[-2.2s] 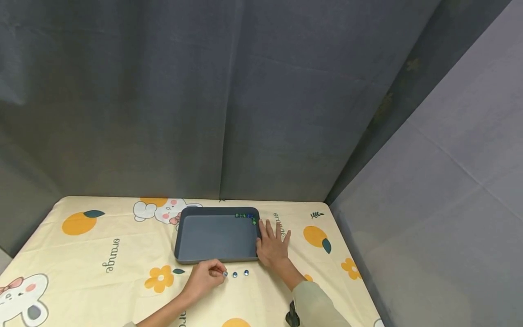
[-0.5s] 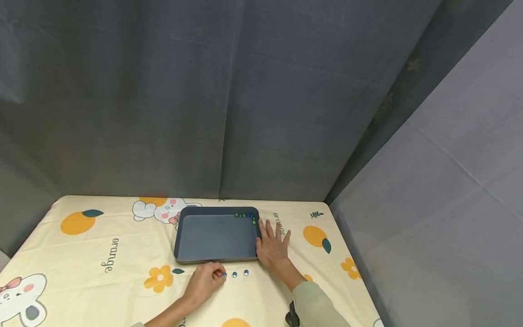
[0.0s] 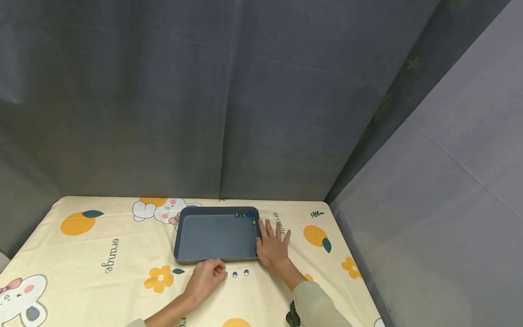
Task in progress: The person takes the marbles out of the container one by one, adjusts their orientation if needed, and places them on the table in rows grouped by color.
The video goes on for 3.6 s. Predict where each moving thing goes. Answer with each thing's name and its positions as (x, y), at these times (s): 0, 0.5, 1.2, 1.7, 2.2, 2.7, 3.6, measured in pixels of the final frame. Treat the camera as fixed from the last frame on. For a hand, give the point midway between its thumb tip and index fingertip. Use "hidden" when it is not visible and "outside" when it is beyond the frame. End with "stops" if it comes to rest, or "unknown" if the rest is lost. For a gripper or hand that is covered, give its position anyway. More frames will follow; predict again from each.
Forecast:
left hand: (235, 268) (246, 246) (254, 220) (255, 216) (257, 216) stops

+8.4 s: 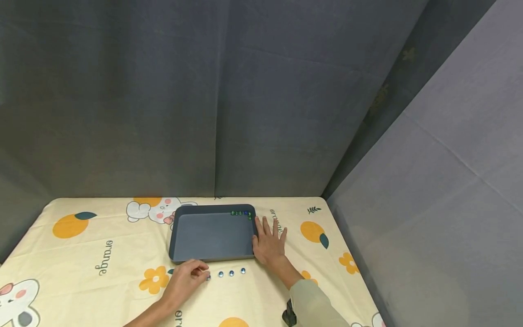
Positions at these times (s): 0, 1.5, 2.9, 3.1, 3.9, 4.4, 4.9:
left hand: (219, 268) (255, 217) (256, 211) (255, 211) (255, 211) (254, 211) (245, 214)

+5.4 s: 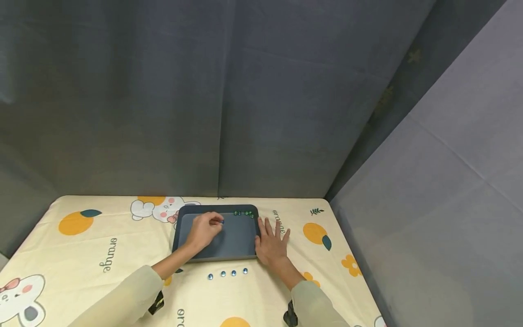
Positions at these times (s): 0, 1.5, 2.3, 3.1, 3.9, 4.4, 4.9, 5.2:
blue glass marble: (222, 221) (197, 267) (197, 276) stops
left hand: (231, 221) (209, 265) (208, 274) (207, 274) (215, 263) (231, 242) (242, 228) (242, 224)

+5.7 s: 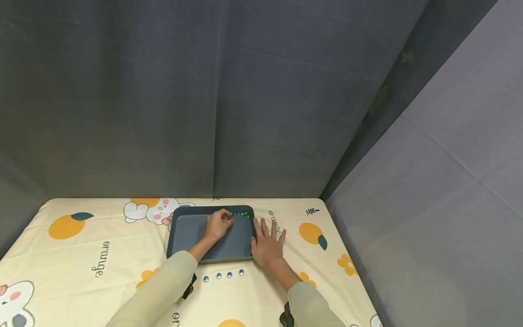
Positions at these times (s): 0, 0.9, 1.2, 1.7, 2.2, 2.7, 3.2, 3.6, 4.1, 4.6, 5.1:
green glass marble: (231, 214) (232, 214) (232, 215) (229, 215) (226, 217) (228, 232) (236, 253) (242, 269) (244, 285) stops
left hand: (240, 217) (242, 213) (241, 214) (239, 215) (235, 218) (238, 230) (246, 249) (252, 267) (252, 284) stops

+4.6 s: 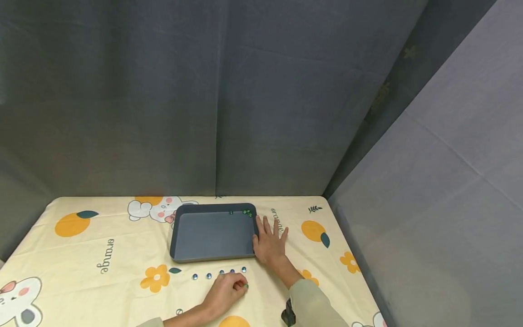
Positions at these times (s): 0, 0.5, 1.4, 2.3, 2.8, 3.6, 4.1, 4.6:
left hand: (255, 283) (256, 282) (256, 277) (246, 230) (240, 222) (241, 212) stops

